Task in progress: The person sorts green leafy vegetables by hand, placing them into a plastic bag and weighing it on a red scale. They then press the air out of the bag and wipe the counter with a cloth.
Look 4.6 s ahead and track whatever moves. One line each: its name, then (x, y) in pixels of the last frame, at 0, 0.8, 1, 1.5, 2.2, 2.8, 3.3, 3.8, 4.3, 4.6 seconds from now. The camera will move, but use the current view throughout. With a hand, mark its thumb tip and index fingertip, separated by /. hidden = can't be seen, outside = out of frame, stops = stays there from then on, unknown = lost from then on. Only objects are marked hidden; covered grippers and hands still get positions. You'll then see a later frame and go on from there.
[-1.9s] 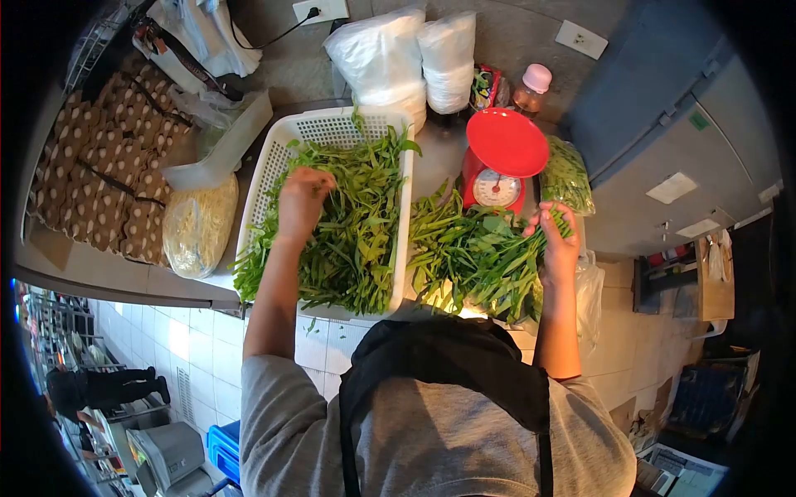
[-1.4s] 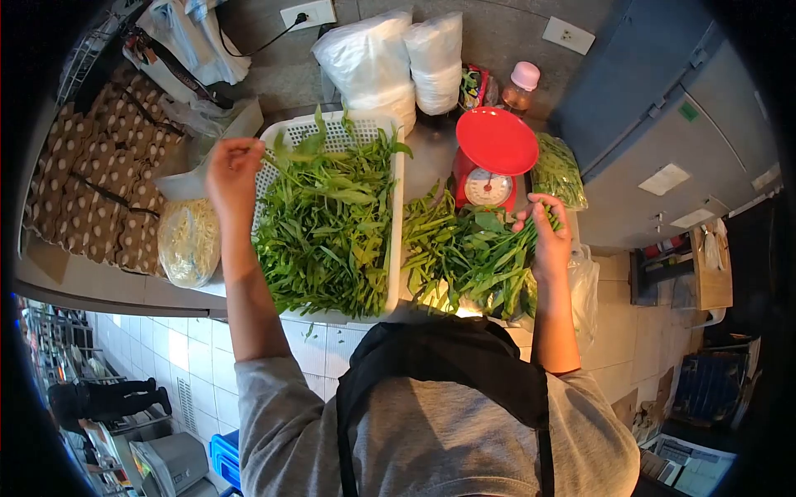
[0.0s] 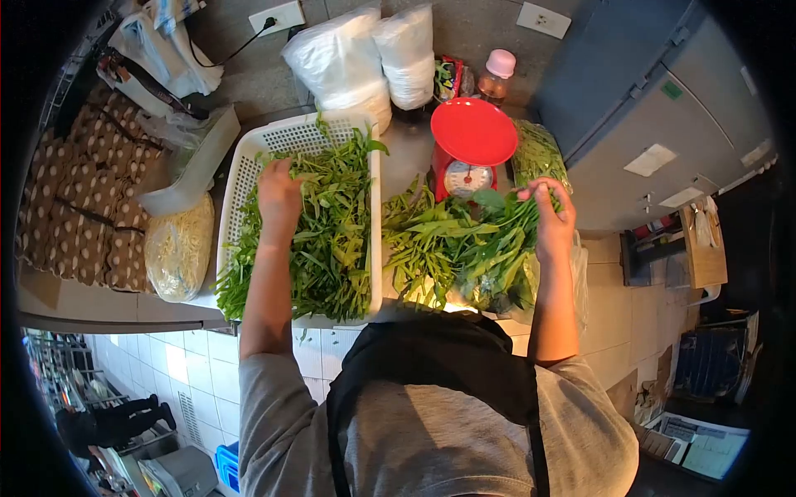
large bunch of leafy greens: (500, 236) (486, 229) (492, 225) (506, 236) (485, 252) (477, 246) (477, 243) (474, 245) (483, 237) (479, 232)
left hand: (297, 174)/(286, 161) (403, 235)/(400, 229) (416, 244)/(421, 228) (344, 205)/(349, 190) (429, 228)/(432, 217) (297, 181)/(287, 180) (353, 149)/(348, 138) (457, 243)/(451, 228) (305, 168)/(303, 164) (288, 174)/(284, 177)
right hand: (539, 184)/(532, 184) (540, 178)/(529, 178) (554, 181)/(541, 179) (534, 186)/(530, 188) (449, 225)/(449, 213) (501, 198)/(499, 200) (486, 200)/(488, 195) (483, 195)/(486, 194) (521, 184)/(528, 181) (510, 185)/(518, 180)

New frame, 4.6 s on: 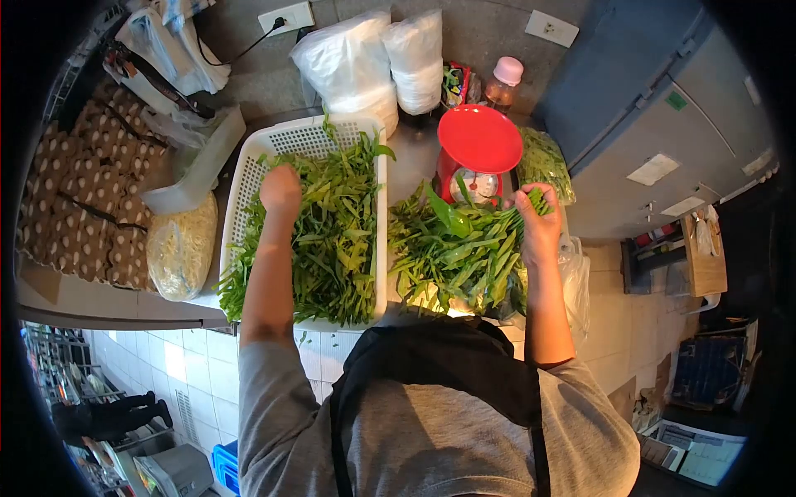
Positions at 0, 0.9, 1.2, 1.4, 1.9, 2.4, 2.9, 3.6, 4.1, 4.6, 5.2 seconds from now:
large bunch of leafy greens: (485, 240) (489, 254) (511, 245) (516, 247) (505, 253) (495, 251) (486, 254) (477, 249) (505, 254) (483, 253) (473, 251)
left hand: (294, 176)/(290, 179) (377, 171)/(368, 167) (408, 221)/(405, 204) (340, 190)/(342, 176) (293, 188)/(273, 154) (288, 175)/(276, 176) (287, 183)/(273, 185) (276, 132)/(281, 133) (437, 227)/(433, 225) (387, 224)/(382, 216) (313, 138)/(314, 139)
right hand: (517, 194)/(525, 189) (505, 205)/(508, 197) (556, 205)/(555, 198) (563, 206)/(563, 200) (550, 210)/(550, 203) (541, 205)/(540, 198) (516, 206)/(517, 200) (497, 203)/(500, 195) (465, 230)/(464, 214) (504, 205)/(507, 204) (499, 207)/(502, 204)

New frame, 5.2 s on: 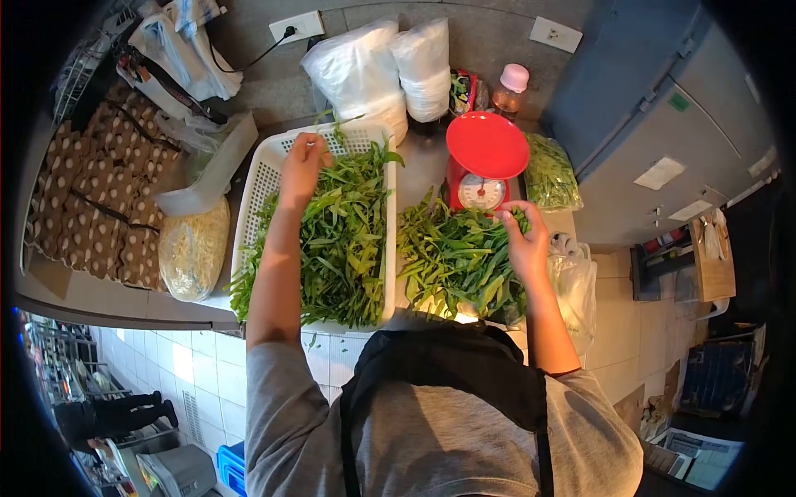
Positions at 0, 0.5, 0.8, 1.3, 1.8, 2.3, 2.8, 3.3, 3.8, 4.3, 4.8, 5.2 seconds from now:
large bunch of leafy greens: (480, 255) (480, 267) (470, 270) (470, 273) (474, 270) (486, 262) (482, 253) (499, 221) (570, 223) (643, 322) (581, 310) (510, 269)
clear plastic bag of greens: (535, 290) (535, 290) (535, 290) (535, 290) (535, 290) (535, 290) (535, 290) (535, 290) (535, 290) (558, 292) (537, 294) (530, 290)
left hand: (324, 145)/(325, 146) (424, 226)/(439, 190) (452, 233)/(451, 203) (454, 231)/(451, 226) (462, 231)/(464, 226) (421, 224)/(414, 214) (498, 282)/(485, 228) (497, 236)/(482, 197) (479, 280)/(472, 238) (585, 338)/(570, 321) (579, 345)/(582, 336) (590, 357)/(600, 343)
right hand: (505, 212)/(508, 209) (469, 231)/(471, 219) (463, 244)/(465, 231) (464, 241)/(467, 224) (475, 229)/(477, 221) (499, 219)/(503, 219) (486, 213)/(489, 211) (486, 196)/(489, 180) (608, 195)/(596, 194) (639, 291)/(632, 298) (565, 290)/(551, 294) (513, 259)/(512, 262)

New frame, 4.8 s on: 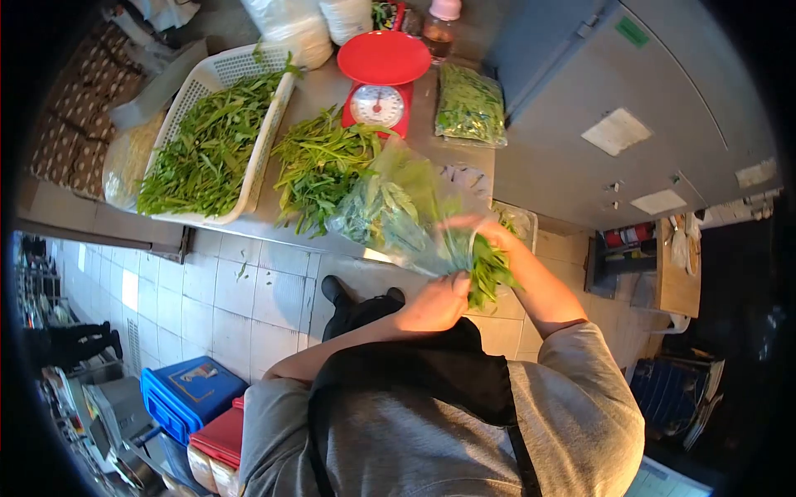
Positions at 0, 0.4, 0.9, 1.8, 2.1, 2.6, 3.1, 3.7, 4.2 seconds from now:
large bunch of leafy greens: (475, 255) (400, 194) hidden hidden hidden hidden hidden hidden hidden
clear plastic bag of greens: (400, 211) (405, 213) (405, 205) (410, 203) (415, 206) (397, 192) (391, 54) (401, 55) (408, 57)
left hand: (460, 294)/(463, 281) (473, 313)/(486, 296) (438, 249)/(448, 212) (438, 252)/(453, 210) (423, 254)/(443, 219) (376, 203)/(378, 161) (323, 50)/(334, 50) (335, 39)/(337, 41) (319, 52)/(324, 58)
right hand: (455, 224)/(439, 227) (402, 182)/(407, 189) (445, 195)/(439, 188) (458, 207)/(441, 197) (491, 232)/(501, 233) (451, 179)/(449, 181) (484, 18)/(470, 19) (470, 28)/(456, 31) (445, 86)/(436, 94)

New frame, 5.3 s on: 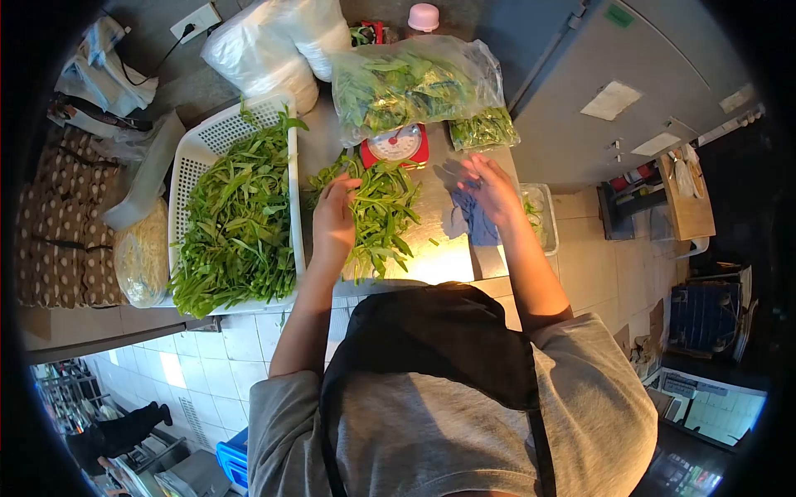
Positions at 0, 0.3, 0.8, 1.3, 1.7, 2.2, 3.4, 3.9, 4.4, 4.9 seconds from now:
clear plastic bag of greens: (414, 87) (413, 85) (475, 152) (475, 209) (465, 205) stops
small bunch of leafy greens: hidden hidden hidden hidden (206, 268) (258, 197) (336, 191) (295, 203) (336, 189) (339, 189)
left hand: (349, 202)/(355, 184) (353, 219)/(349, 202) (350, 234)/(348, 213) (257, 280)/(247, 274) (186, 247)/(185, 245) (237, 177)/(240, 165) (250, 251)/(251, 239) (260, 169)/(252, 154) (243, 274)/(240, 263) (234, 260)/(230, 246)
right hand: (476, 159)/(471, 156) (463, 83)/(456, 94) (562, 124)/(533, 113) (547, 167)/(558, 159) (504, 128)/(515, 107) (251, 177)/(242, 159) (336, 148)/(341, 142) (285, 159)/(290, 149) (353, 144)/(350, 138) (358, 143)/(353, 138)

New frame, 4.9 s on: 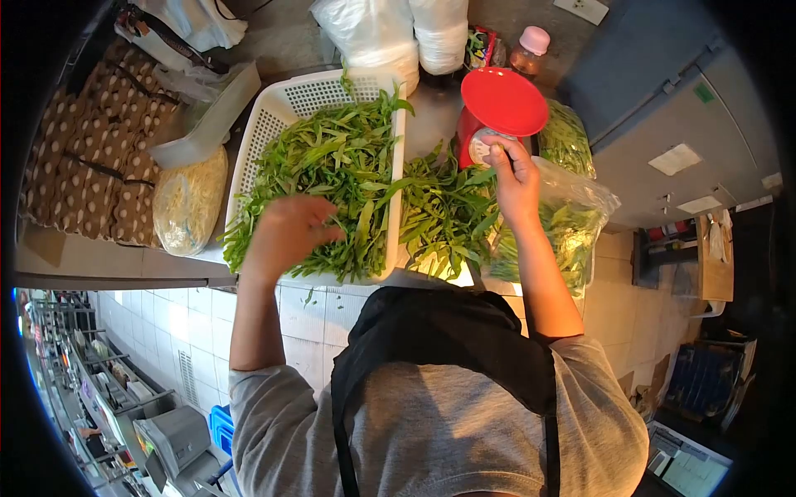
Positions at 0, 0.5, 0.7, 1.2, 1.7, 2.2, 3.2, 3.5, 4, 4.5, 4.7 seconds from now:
small bunch of leafy greens: (463, 184) (461, 185) (461, 188) (458, 204) (457, 200) (452, 204) (461, 191) (450, 210) (479, 193) (479, 189) (481, 185)
left hand: (337, 227)/(333, 211) (310, 165)/(304, 148) (398, 169)/(389, 157) (402, 193)/(397, 186) (320, 217)/(319, 207) (449, 157)/(441, 147) (379, 231)/(374, 230) (435, 170)/(431, 169) (466, 197)/(465, 181) (474, 189)/(465, 167) (448, 221)/(445, 206)
right hand: (494, 147)/(486, 139) (490, 149)/(482, 142) (489, 151)/(484, 144) (485, 156)/(480, 153) (483, 156)/(477, 151) (464, 169)/(462, 158) (487, 154)/(488, 150) (451, 177)/(453, 163) (503, 145)/(498, 142) (495, 149)/(494, 140) (525, 135)/(523, 128)

